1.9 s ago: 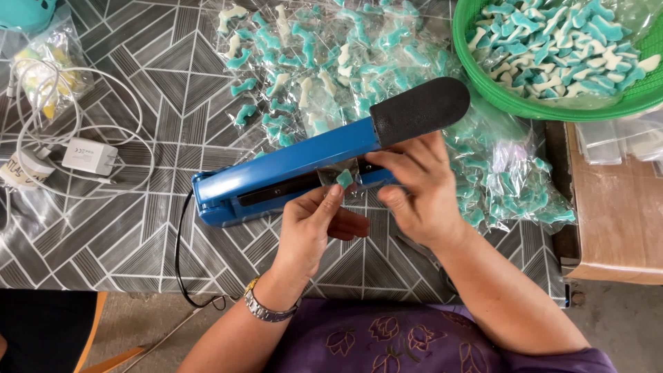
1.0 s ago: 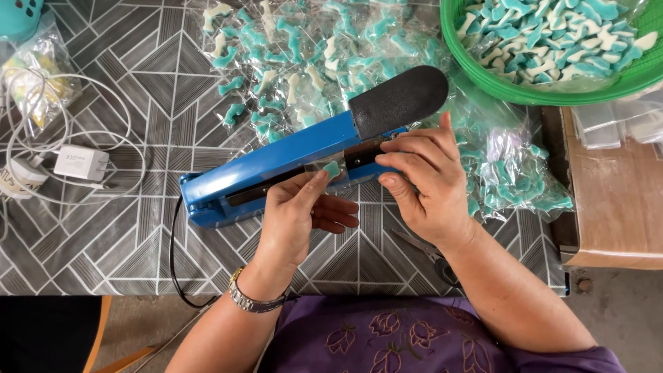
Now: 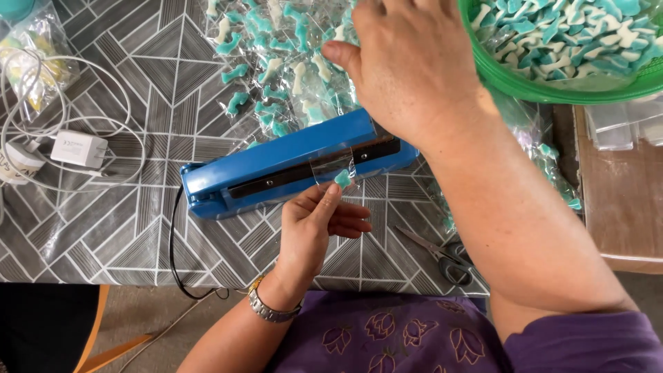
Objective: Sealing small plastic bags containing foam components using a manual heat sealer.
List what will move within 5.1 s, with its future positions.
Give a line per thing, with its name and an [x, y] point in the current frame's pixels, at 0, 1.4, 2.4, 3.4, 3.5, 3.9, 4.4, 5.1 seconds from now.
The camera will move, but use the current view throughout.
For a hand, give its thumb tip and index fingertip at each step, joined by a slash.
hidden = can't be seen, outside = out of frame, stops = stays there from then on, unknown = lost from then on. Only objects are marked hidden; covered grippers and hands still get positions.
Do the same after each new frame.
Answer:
left hand: [337, 185]/[351, 195] [343, 189]/[352, 184] [347, 187]/[352, 186] [344, 186]/[352, 177] [345, 186]/[351, 178] [345, 187]/[349, 178] [328, 180]/[348, 179] [330, 179]/[346, 165]
right hand: [322, 49]/[365, 10] [352, 82]/[357, 65] [353, 81]/[356, 62] [388, 62]/[391, 57] [473, 105]/[490, 15] [345, 216]/[348, 144] [326, 223]/[324, 157] [392, 195]/[366, 142]

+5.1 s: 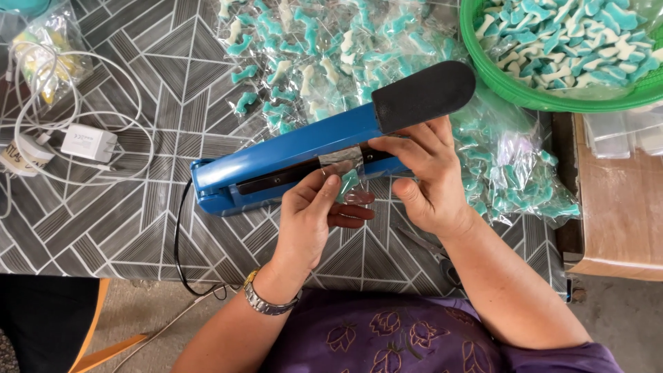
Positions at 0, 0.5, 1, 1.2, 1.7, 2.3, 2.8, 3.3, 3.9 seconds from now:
small clear plastic bag with a teal foam piece: [346, 180] [357, 180] [356, 199] [356, 203] [376, 205] [379, 196] [387, 206] stops
teal and white foam piece: hidden hidden hidden hidden hidden hidden [464, 163] [408, 186] [399, 191]
left hand: [335, 177]/[351, 165] [348, 184]/[349, 153] [350, 211]/[355, 213] [336, 176]/[355, 170] [365, 180]/[368, 174] [368, 183]/[377, 170] [384, 197]/[390, 175] [389, 202]/[395, 177] [384, 208]/[380, 176]
right hand: [397, 193]/[372, 142] [418, 181]/[396, 142] [370, 209]/[370, 217] [368, 234]/[369, 236] [440, 161]/[439, 157] [604, 61]/[596, 58] [476, 165]/[478, 145] [407, 187]/[415, 169] [398, 208]/[393, 177]

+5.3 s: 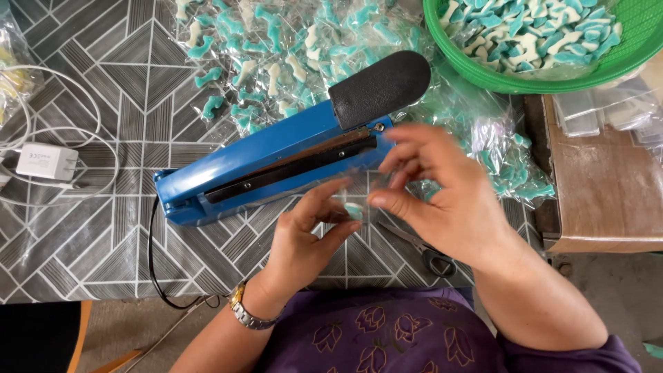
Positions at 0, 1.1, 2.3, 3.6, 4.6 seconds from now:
small clear plastic bag with a teal foam piece: [354, 205] [351, 196] [339, 213] [340, 226] [315, 191]
teal and white foam piece: [353, 210] [358, 208] [351, 210] [347, 231] [308, 170]
left hand: [357, 224]/[345, 181] [357, 217]/[354, 219] [325, 208]/[322, 194] [341, 236]/[319, 192] [313, 188]/[322, 190]
right hand: [374, 199]/[389, 136] [356, 196]/[352, 189] [345, 223]/[346, 198] [337, 213]/[340, 208] [311, 222]/[309, 156]

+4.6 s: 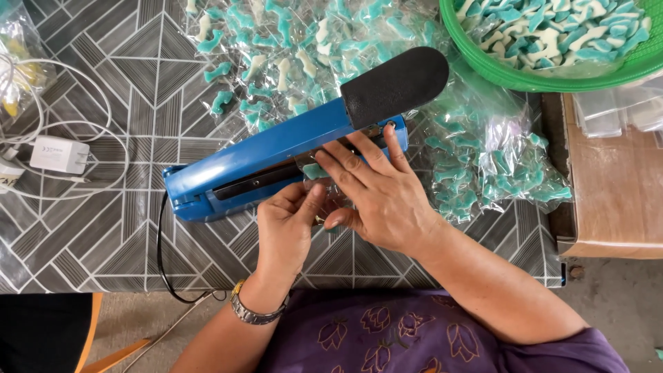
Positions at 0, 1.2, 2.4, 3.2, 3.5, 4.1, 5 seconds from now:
left hand: [323, 187]/[332, 190] [311, 183]/[333, 179] [331, 198]/[336, 184] [330, 194]/[337, 181] [331, 195]/[338, 182] [328, 196]/[334, 186] [324, 190]/[327, 181]
right hand: [321, 223]/[320, 155] [279, 59]/[364, 71] [328, 84]/[335, 64] [327, 89]/[333, 64] [327, 90]/[333, 69] [323, 82]/[336, 76] [329, 215]/[326, 146]

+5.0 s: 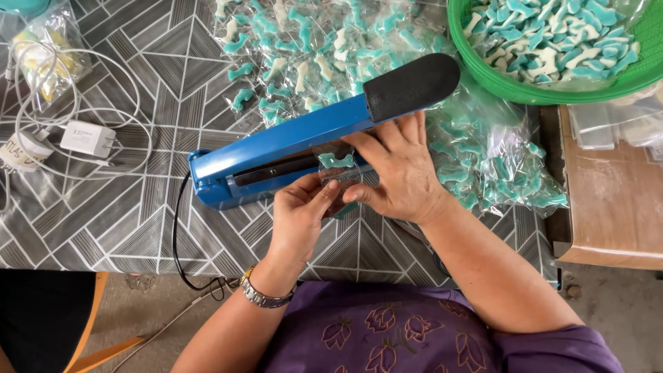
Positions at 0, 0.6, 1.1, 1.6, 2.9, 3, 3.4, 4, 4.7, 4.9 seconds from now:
left hand: [336, 182]/[338, 174] [338, 179]/[341, 170] [344, 177]/[342, 168] [341, 188]/[334, 171] [343, 193]/[336, 185] [343, 193]/[336, 185] [342, 192]/[334, 183] [341, 191]/[336, 180] [342, 184]/[348, 182] [341, 183]/[346, 184]
right hand: [341, 202]/[341, 140] [313, 207]/[315, 150] [382, 179]/[376, 128] [452, 157]/[439, 122] [350, 81]/[355, 67] [350, 81]/[355, 68] [349, 81]/[356, 73] [349, 81]/[356, 74] [348, 81]/[355, 72] [345, 75]/[359, 84]

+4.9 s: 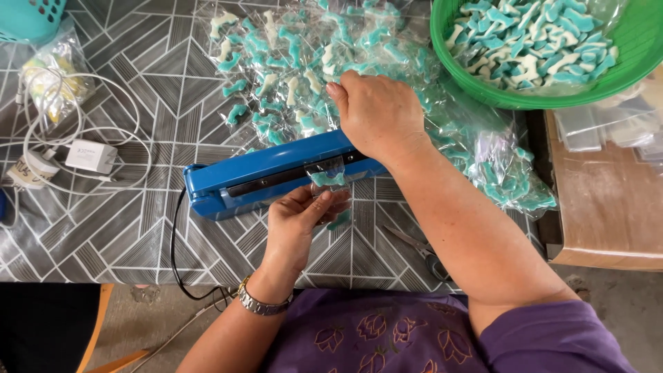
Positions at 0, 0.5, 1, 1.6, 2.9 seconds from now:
small clear plastic bag with a teal foam piece: [330, 193] [332, 189] [333, 190] [330, 189] [360, 204]
teal and white foam piece: [327, 179] [329, 179] [331, 179] [328, 178] [358, 220]
left hand: [330, 191]/[336, 192] [333, 192]/[336, 188] [330, 193]/[333, 187] [329, 195]/[332, 187] [353, 196]/[350, 162]
right hand: [332, 88]/[347, 96] [383, 169]/[373, 103] [320, 217]/[320, 151] [312, 208]/[312, 150] [362, 223]/[360, 222]

